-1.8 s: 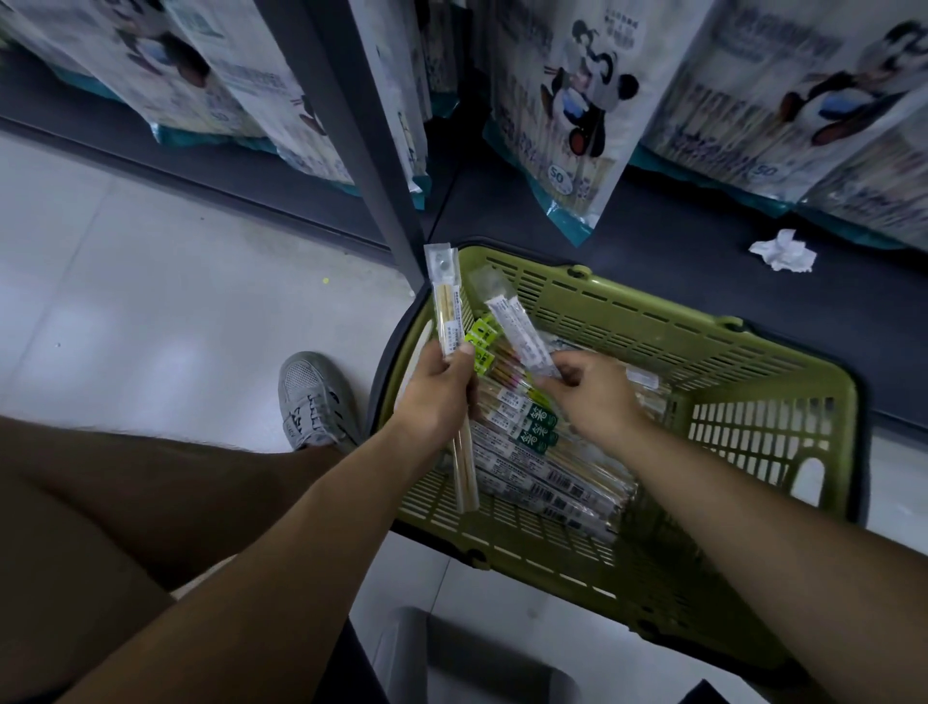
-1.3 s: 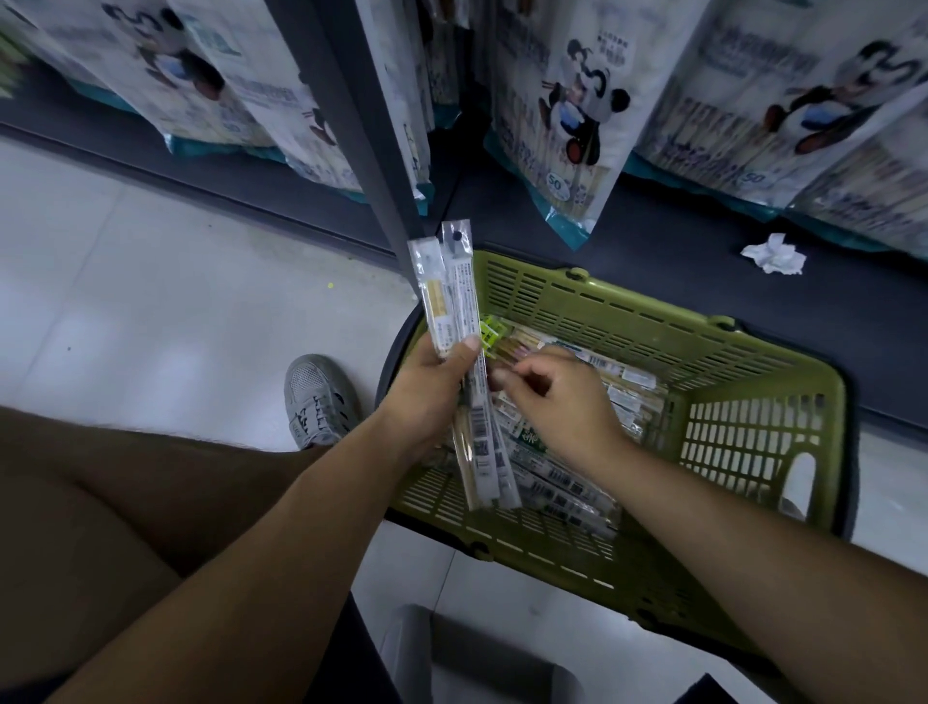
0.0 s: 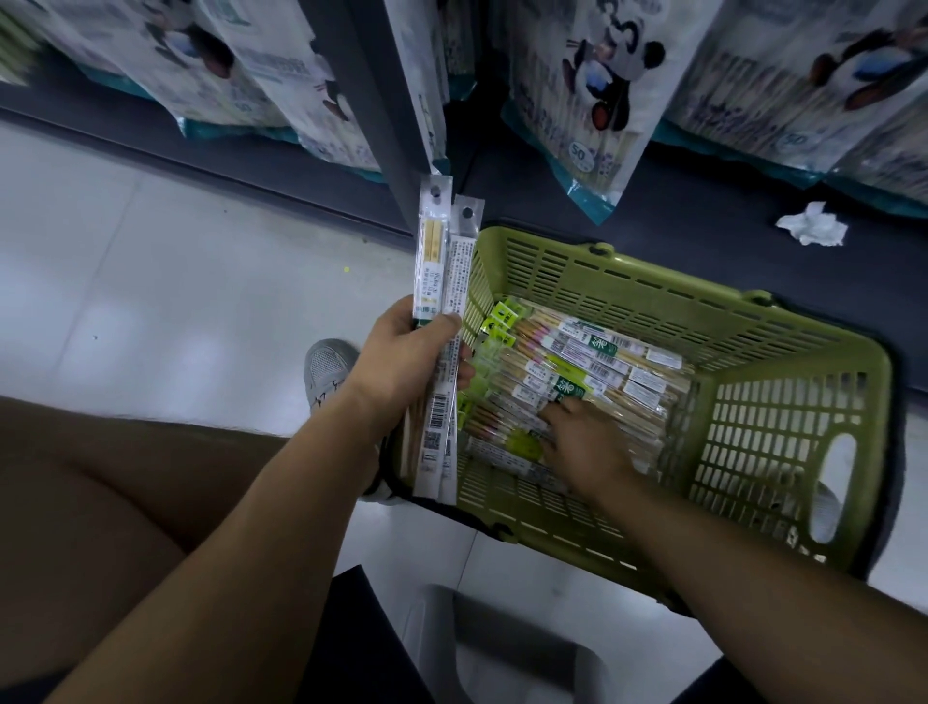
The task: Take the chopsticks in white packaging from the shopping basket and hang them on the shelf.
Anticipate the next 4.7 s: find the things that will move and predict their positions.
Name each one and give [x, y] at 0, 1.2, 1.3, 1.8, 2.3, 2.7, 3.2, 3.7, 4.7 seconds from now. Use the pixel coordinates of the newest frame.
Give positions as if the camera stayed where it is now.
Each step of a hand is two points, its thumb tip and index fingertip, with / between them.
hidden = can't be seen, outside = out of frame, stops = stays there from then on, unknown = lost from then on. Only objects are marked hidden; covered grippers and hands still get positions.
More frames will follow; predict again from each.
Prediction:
bunch of white chopstick packs: [439, 341] [445, 333] [445, 332] [447, 331] [451, 333] [490, 345] [569, 326] hidden hidden
white chopstick pack: hidden [561, 394] [560, 397] [561, 398] [562, 379] [525, 338] [601, 340] hidden hidden
left hand: [456, 316]/[455, 315] [472, 314]/[459, 307] [473, 313]/[460, 307] [471, 313]/[460, 307] [473, 313]/[467, 313] [500, 325]/[510, 305] [620, 271]/[644, 233] unknown
right hand: [544, 442]/[540, 409] [550, 414]/[571, 379] [547, 422]/[570, 376] [564, 409]/[569, 392] [562, 390]/[572, 389] [500, 346]/[494, 339] [631, 247]/[648, 290] unknown

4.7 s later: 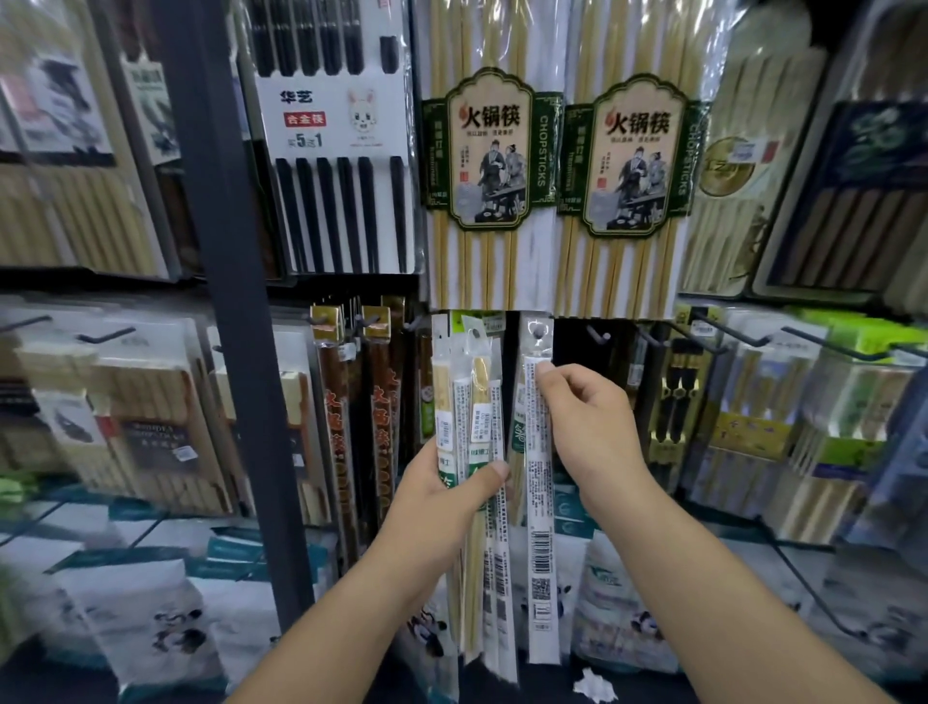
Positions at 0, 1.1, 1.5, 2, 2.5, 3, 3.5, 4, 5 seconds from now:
bunch of white chopstick packs: [470, 486] [475, 471] [473, 471] [477, 471] [464, 468] [481, 479] [473, 478] [465, 487] [473, 499]
white chopstick pack: hidden [531, 476] [538, 478] [535, 435] hidden hidden hidden hidden hidden
white chopstick pack: hidden hidden hidden [508, 486] [531, 472] [548, 470] hidden hidden hidden
white chopstick pack: hidden hidden hidden hidden hidden [500, 480] [505, 486] [527, 480] hidden
left hand: [503, 462]/[492, 429] [508, 445]/[502, 415] [503, 441]/[492, 409] [510, 448]/[500, 425] [497, 447]/[493, 424] [521, 465]/[505, 432] [536, 473]/[511, 428] [497, 448]/[504, 445] [516, 456]/[511, 447]
right hand: [545, 361]/[536, 401] [547, 348]/[537, 387] [546, 342]/[548, 389] [536, 353]/[534, 382] [548, 343]/[536, 376] [543, 350]/[540, 382] [519, 351]/[515, 389] [542, 345]/[538, 386] [507, 374]/[500, 387]

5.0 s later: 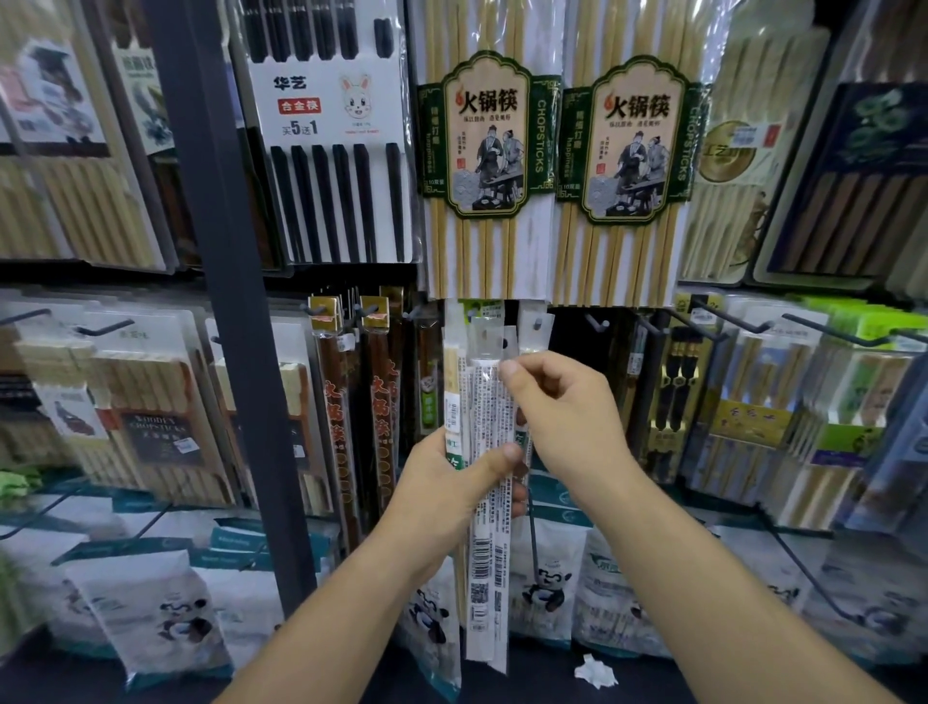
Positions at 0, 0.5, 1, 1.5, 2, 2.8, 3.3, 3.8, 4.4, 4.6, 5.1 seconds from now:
bunch of white chopstick packs: [473, 486] [462, 481] [467, 489] [475, 469] [460, 484] [467, 475] [453, 460] [456, 460] [473, 467] stops
white chopstick pack: [493, 494] [544, 477] [540, 453] hidden hidden hidden hidden hidden hidden hidden hidden
white chopstick pack: hidden hidden hidden [495, 484] [527, 476] hidden hidden hidden hidden hidden hidden
white chopstick pack: hidden hidden hidden hidden [473, 491] [500, 460] [523, 456] [537, 453] hidden hidden hidden
white chopstick pack: hidden hidden hidden hidden hidden hidden hidden hidden [514, 470] [541, 469] [529, 453]
left hand: [515, 444]/[510, 435] [495, 423]/[493, 446] [488, 425]/[488, 436] [507, 421]/[514, 418] [469, 427]/[493, 424] [504, 433]/[508, 429] [483, 421]/[500, 421] [481, 416]/[471, 416] [508, 429]/[518, 420] [495, 429]/[501, 427] [473, 412]/[478, 434]
right hand: [506, 362]/[498, 375] [544, 324]/[535, 363] [541, 335]/[544, 375] [532, 338]/[523, 376] [543, 326]/[568, 374] [535, 359]/[526, 389] [545, 327]/[535, 360] [545, 334]/[548, 373] [538, 343]/[527, 373] [547, 328]/[542, 368] [544, 332]/[552, 387]

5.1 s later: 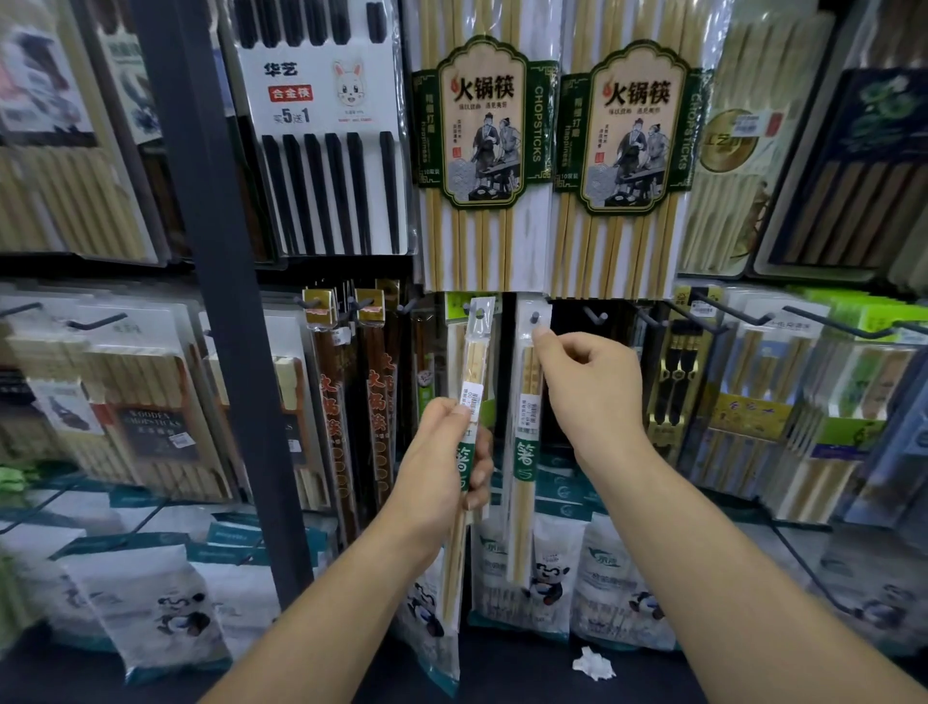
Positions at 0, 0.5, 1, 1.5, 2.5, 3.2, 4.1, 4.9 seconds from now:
bunch of white chopstick packs: [465, 462] [502, 448] [512, 457] [521, 425] [529, 389] hidden hidden hidden
left hand: [470, 406]/[475, 428] [504, 411]/[509, 426] [514, 415]/[518, 417] [519, 360]/[504, 354] [545, 401]/[521, 371] outside outside outside
right hand: [542, 325]/[550, 381] [560, 318]/[543, 368] [551, 318]/[549, 362] [537, 365]/[550, 353] [539, 407]/[545, 379] outside outside outside

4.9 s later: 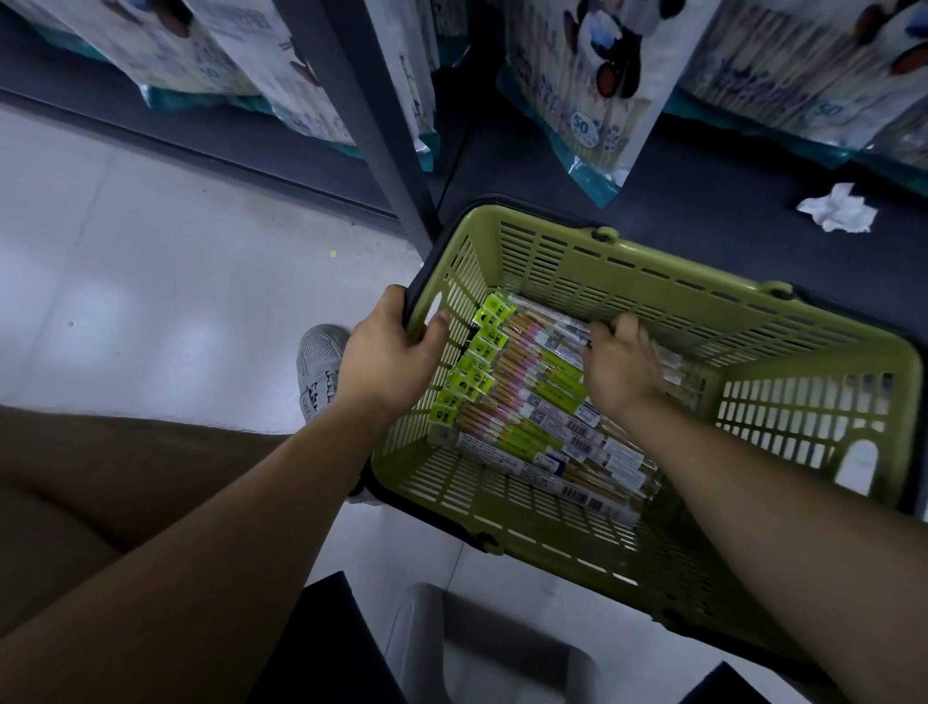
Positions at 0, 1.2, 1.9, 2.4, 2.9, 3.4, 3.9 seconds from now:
bunch of white chopstick packs: hidden [381, 352] [393, 350] [396, 352] [418, 354] [520, 345] [873, 105]
white chopstick pack: [544, 479] [544, 479] [525, 473] [526, 479] [558, 395] [564, 352] hidden
left hand: [441, 305]/[416, 321] [395, 290]/[402, 321] [409, 299]/[417, 327] [414, 300]/[419, 328] [433, 316]/[437, 337] [534, 310]/[560, 311] outside
right hand: [587, 346]/[600, 338] [528, 437]/[525, 436] [526, 478]/[535, 470] [528, 479]/[530, 481] [553, 416]/[566, 381] [526, 386]/[565, 376] unknown

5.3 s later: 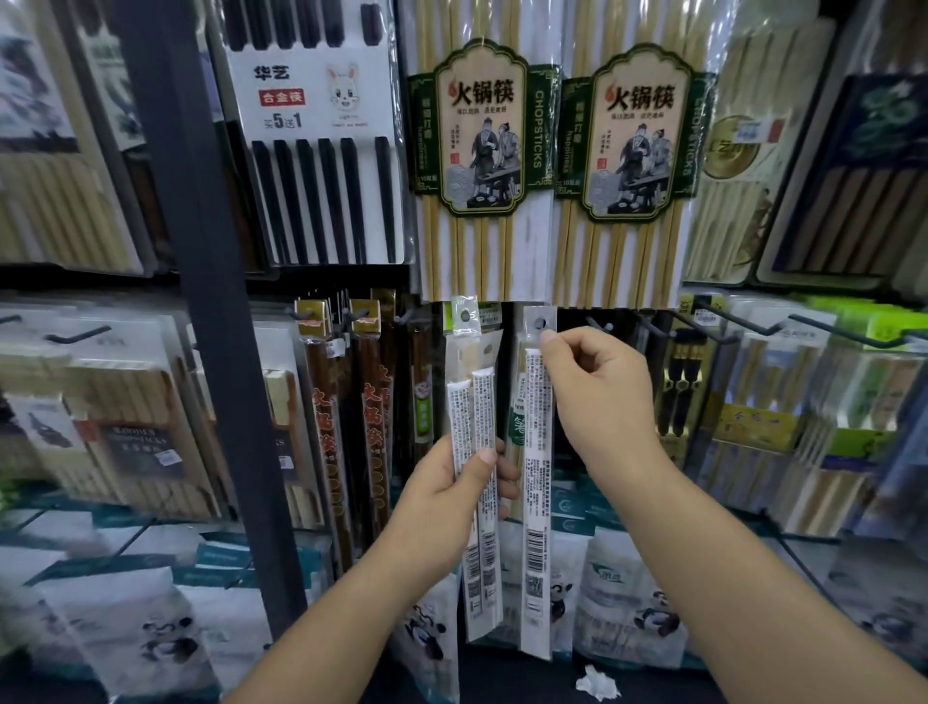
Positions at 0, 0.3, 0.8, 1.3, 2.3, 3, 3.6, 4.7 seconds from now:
bunch of white chopstick packs: [474, 472] [474, 469] [483, 468] [478, 455] [482, 460] [481, 457] [480, 459] [530, 458]
white chopstick pack: hidden hidden [498, 476] [510, 467] [524, 445] hidden hidden hidden
white chopstick pack: hidden hidden hidden hidden hidden [529, 477] [538, 429] hidden
left hand: [485, 450]/[504, 455] [489, 448]/[506, 450] [501, 442]/[518, 431] [498, 438]/[517, 424] [505, 424]/[511, 404] [491, 433]/[518, 437] [489, 432]/[495, 405] [530, 437]/[525, 418]
right hand: [547, 331]/[541, 367] [545, 338]/[540, 372] [549, 344]/[534, 361] [543, 331]/[533, 361] [508, 369]/[514, 384] [544, 344]/[533, 374] [547, 340]/[542, 373] [547, 339]/[543, 375]

